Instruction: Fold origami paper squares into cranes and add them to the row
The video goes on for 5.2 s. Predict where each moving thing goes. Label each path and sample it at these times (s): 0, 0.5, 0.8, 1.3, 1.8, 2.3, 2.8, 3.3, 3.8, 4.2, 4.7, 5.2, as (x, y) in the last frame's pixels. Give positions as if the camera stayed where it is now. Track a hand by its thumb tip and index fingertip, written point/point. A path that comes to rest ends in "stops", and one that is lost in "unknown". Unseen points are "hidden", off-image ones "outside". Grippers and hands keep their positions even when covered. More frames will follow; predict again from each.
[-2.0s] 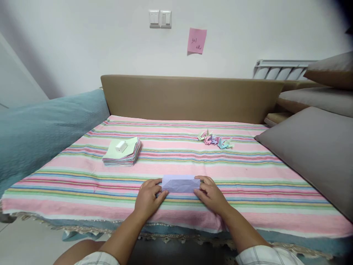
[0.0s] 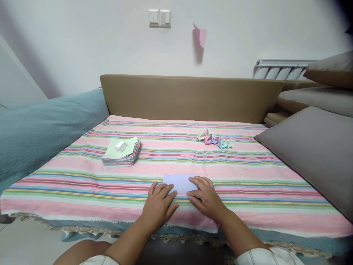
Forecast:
lavender origami paper square: (180, 184) (180, 184) (180, 184) (180, 183) (181, 184) (180, 194) (182, 195) (183, 194) (180, 189) stops
left hand: (177, 203)/(178, 193) (167, 195)/(167, 196) (164, 191)/(161, 184) (163, 191)/(163, 183) (161, 191)/(160, 193) (156, 196)/(163, 198) (175, 226)/(179, 208) (175, 210)/(174, 210) (162, 193)/(166, 193) (161, 193)/(165, 192) (161, 192)/(165, 192) (160, 191)/(162, 187)
right hand: (190, 197)/(187, 195) (197, 193)/(197, 197) (196, 192)/(198, 187) (195, 191)/(196, 180) (195, 193)/(195, 182) (199, 200)/(191, 192) (198, 189)/(193, 186) (198, 183)/(194, 181) (198, 186)/(198, 191) (202, 198)/(196, 188) (190, 204)/(187, 187) (198, 192)/(192, 188)

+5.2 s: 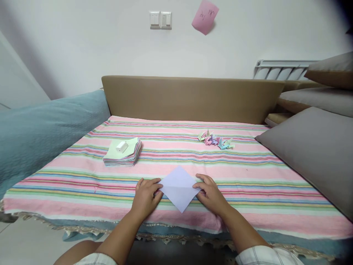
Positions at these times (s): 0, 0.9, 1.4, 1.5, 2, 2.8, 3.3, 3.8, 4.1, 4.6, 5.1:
lavender origami paper square: (180, 188) (180, 180) (180, 179) (179, 179) (178, 179) (179, 180) (179, 180) (178, 180) (178, 180) (178, 181) (179, 192)
left hand: (161, 191)/(163, 187) (160, 186)/(156, 192) (168, 192)/(171, 187) (177, 201)/(178, 193) (183, 213)/(182, 199) (175, 207)/(174, 199) (164, 195)/(163, 197) (161, 188)/(160, 181) (161, 189)/(162, 183) (159, 193)/(160, 192) (158, 196)/(164, 187)
right hand: (199, 193)/(193, 188) (198, 183)/(200, 189) (197, 186)/(195, 181) (197, 187)/(192, 183) (187, 200)/(183, 188) (193, 193)/(190, 190) (199, 189)/(199, 192) (198, 188)/(197, 180) (198, 188)/(197, 182) (203, 191)/(197, 190) (205, 194)/(195, 189)

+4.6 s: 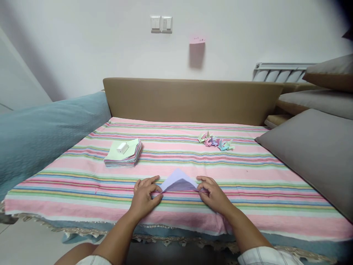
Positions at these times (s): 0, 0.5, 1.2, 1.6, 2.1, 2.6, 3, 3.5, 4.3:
lavender origami paper square: (179, 182) (180, 193) (183, 178) (181, 186) (178, 189) (178, 187) (179, 190) stops
left hand: (160, 194)/(160, 194) (158, 197)/(164, 188) (163, 186)/(162, 190) (165, 179)/(163, 182) (164, 181)/(163, 174) (169, 183)/(161, 169) (176, 198)/(176, 189) (178, 215)/(177, 195) (179, 210)/(175, 191)
right hand: (203, 192)/(198, 192) (205, 195)/(196, 190) (204, 185)/(202, 185) (199, 181)/(200, 173) (183, 196)/(179, 187) (184, 195)/(179, 186) (184, 195)/(179, 185) (186, 195)/(183, 192) (182, 202)/(177, 194)

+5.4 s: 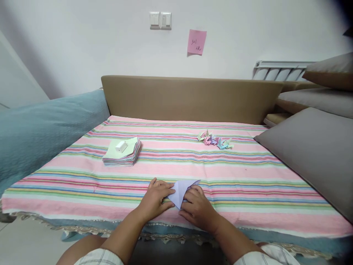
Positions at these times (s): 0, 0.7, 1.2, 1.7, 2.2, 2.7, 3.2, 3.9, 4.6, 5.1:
left hand: (174, 206)/(176, 193) (173, 200)/(174, 192) (175, 202)/(175, 189) (175, 198)/(174, 185) (170, 191)/(173, 186) (169, 191)/(173, 186) (172, 193)/(173, 182) (180, 208)/(180, 189) (179, 209)/(183, 199) (178, 206)/(182, 201)
right hand: (179, 212)/(183, 209) (179, 204)/(181, 204) (194, 182)/(196, 168) (191, 181)/(191, 170) (187, 187)/(186, 173) (193, 183)/(182, 175) (191, 185)/(181, 175) (186, 184)/(180, 184) (182, 192)/(178, 186) (185, 186)/(182, 185)

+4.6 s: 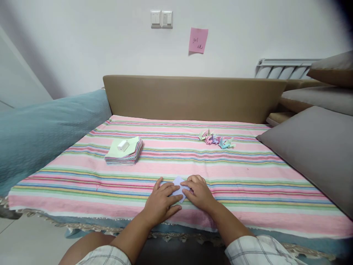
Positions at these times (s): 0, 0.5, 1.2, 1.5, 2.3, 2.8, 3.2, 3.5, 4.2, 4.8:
left hand: (180, 208)/(184, 198) (180, 205)/(184, 200) (179, 205)/(183, 201) (178, 205)/(183, 201) (178, 205)/(183, 200) (179, 205)/(183, 200) (178, 206)/(182, 200) (171, 201)/(172, 201) (174, 201)/(173, 192) (182, 208)/(182, 197)
right hand: (183, 191)/(180, 185) (187, 185)/(184, 184) (183, 183)/(178, 178) (182, 184)/(177, 177) (188, 185)/(179, 179) (197, 188)/(189, 189) (190, 195)/(181, 192) (189, 194)/(181, 193) (190, 193)/(181, 192) (189, 186)/(183, 185)

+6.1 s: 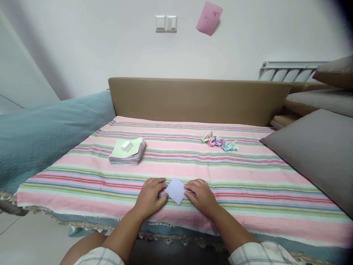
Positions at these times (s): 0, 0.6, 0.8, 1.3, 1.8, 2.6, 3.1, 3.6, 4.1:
lavender origami paper square: (176, 191) (177, 190) (177, 189) (177, 189) (177, 189) (177, 188) (177, 189) (180, 188) (182, 187)
left hand: (165, 194)/(169, 187) (171, 194)/(172, 193) (175, 198)/(174, 195) (182, 208)/(176, 195) (184, 209)/(179, 193) (182, 201)/(181, 190) (183, 204)/(179, 184) (184, 201)/(180, 184) (183, 195)/(180, 186)
right hand: (186, 193)/(184, 189) (185, 193)/(182, 188) (185, 193)/(182, 188) (185, 193)/(181, 189) (185, 193)/(181, 189) (185, 193)/(182, 189) (185, 193)/(182, 189) (187, 192)/(185, 191) (188, 191)/(185, 178)

